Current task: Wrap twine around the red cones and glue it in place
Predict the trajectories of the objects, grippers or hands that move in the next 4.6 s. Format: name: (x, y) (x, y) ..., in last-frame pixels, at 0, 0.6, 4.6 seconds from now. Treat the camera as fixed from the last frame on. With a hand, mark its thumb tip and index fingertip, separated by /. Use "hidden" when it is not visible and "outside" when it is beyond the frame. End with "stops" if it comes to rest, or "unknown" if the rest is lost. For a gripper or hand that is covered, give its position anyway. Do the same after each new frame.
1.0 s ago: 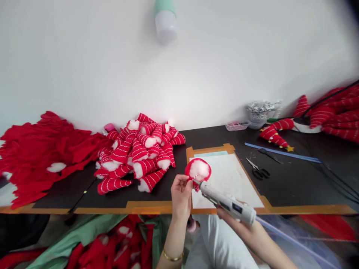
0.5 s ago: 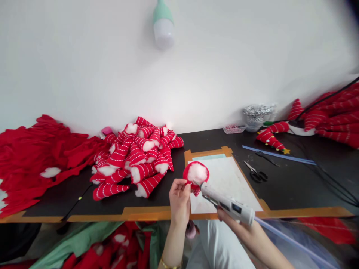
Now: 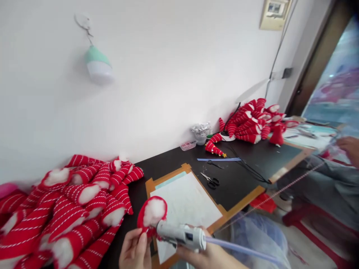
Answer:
red stuffed fabric cone: (149, 234) (144, 254) outside
white hot glue gun: (182, 235) outside outside
right hand: (177, 255)/(175, 247) outside outside

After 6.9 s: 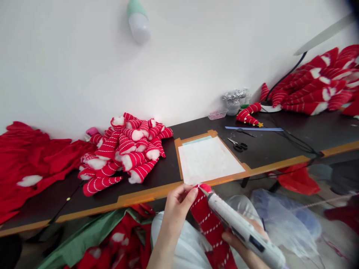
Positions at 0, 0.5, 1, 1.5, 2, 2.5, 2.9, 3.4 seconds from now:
red stuffed fabric cone: (209, 220) (208, 223) (209, 220) (208, 219) (211, 213) (223, 223) (221, 231) (184, 183)
white hot glue gun: hidden hidden (244, 228) (242, 228) (246, 217) (237, 195) (230, 181) (225, 150)
left hand: (198, 187)/(199, 195) (197, 189)/(199, 194) (199, 188)/(199, 194) (199, 187)/(197, 193) (202, 191)/(198, 197) (214, 196)/(211, 200) (215, 198)/(213, 203) (181, 170)/(181, 172)

